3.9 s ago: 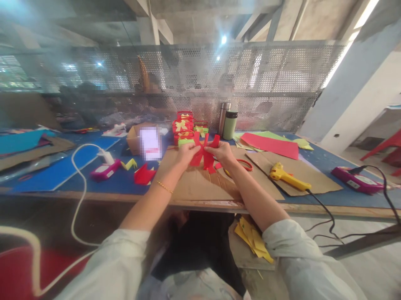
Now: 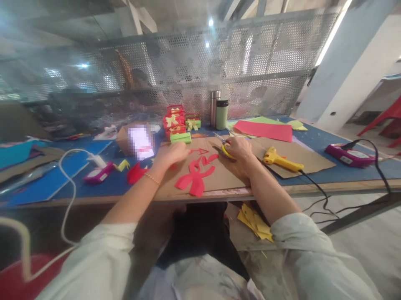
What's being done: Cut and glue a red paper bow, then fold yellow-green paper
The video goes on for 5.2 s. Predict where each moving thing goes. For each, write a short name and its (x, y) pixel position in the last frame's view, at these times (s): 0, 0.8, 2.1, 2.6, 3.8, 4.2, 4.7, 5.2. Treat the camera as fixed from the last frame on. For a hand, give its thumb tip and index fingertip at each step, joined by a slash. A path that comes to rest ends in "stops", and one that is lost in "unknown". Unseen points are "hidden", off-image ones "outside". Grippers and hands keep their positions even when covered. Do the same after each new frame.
red paper bow cutout: (195, 178) (195, 178) (195, 178) (195, 178) (195, 178) (195, 178) (195, 178) (192, 167)
bunch of red paper scraps: (200, 153) (211, 155) hidden hidden hidden hidden hidden hidden
red paper trimmings: (212, 157) (212, 157) (212, 157) (212, 157) hidden (203, 160) (203, 159) (198, 141)
left hand: (192, 154)/(187, 154) (212, 154)/(211, 152) unknown
right hand: (225, 146)/(224, 145) (222, 147)/(224, 144) (222, 151)/(223, 149) (221, 154)/(219, 150) (224, 148)/(224, 145) (221, 152)/(222, 150) (219, 155)/(221, 155) (220, 156)/(221, 156)

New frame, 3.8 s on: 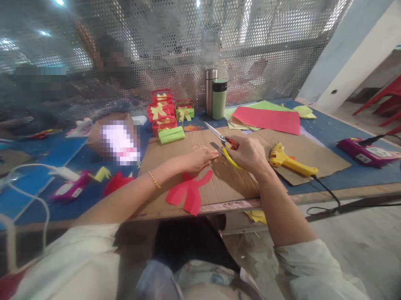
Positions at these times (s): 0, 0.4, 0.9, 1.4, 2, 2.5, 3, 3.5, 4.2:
red paper bow cutout: (189, 187) (189, 187) (189, 187) (186, 173) (189, 175) (189, 175) (186, 177) (188, 178) (191, 176)
scissors with red and yellow handles: (225, 142) (220, 148) (218, 152) (216, 151) (212, 153) (210, 154) (214, 155) (214, 155) (210, 151)
red paper trimmings: hidden (198, 162) (199, 162) (191, 141) (88, 93) hidden hidden hidden hidden
right hand: (223, 148)/(223, 143) (220, 153)/(220, 149) (217, 156)/(219, 154) (218, 157)/(219, 154) (217, 157)/(216, 155) (215, 157)/(214, 154) (186, 179)/(186, 178) (186, 193)/(182, 190) (216, 159)/(216, 154)

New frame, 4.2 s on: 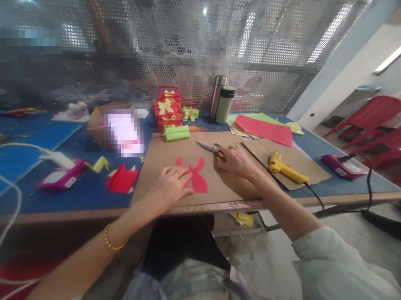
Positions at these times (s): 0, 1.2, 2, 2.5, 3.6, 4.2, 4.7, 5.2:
red paper bow cutout: (193, 175) (193, 175) (189, 148) (191, 152) (197, 153) (192, 149) (195, 155) (201, 142)
scissors with red and yellow handles: (217, 152) (228, 148) stops
left hand: (192, 190)/(192, 177) (183, 158)/(181, 156) unknown
right hand: (220, 161)/(220, 156) (193, 176)/(196, 171) (194, 141)/(193, 151) (192, 150)/(192, 149) (195, 145)/(197, 150) (192, 155)/(189, 153) (192, 148)/(192, 150) (202, 141)/(202, 144)

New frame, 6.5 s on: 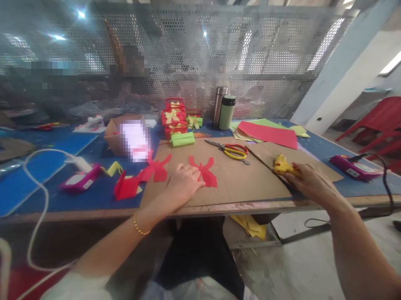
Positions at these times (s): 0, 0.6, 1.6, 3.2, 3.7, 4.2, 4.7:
yellow hot glue gun: (287, 167) hidden (220, 162) stops
left hand: (203, 183)/(198, 181) (206, 188)/(199, 177) (203, 188)/(199, 183) (202, 188)/(199, 181) (200, 186)/(199, 183) (187, 163)/(179, 168) (188, 163)/(191, 164)

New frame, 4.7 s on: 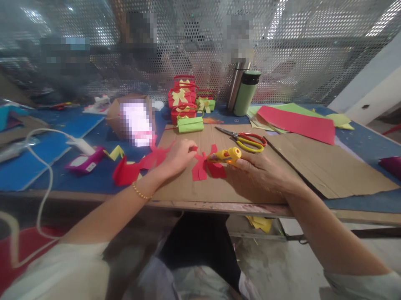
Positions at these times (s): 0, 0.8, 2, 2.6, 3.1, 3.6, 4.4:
left hand: (193, 152)/(196, 154) (201, 155)/(199, 159) (201, 155)/(198, 160) (194, 165)/(202, 169) stops
right hand: (232, 161)/(226, 164) (233, 161)/(232, 171) (234, 158)/(227, 163) (233, 159)/(229, 166) (234, 160)/(228, 164) (232, 161)/(226, 166) (233, 161)/(234, 170)

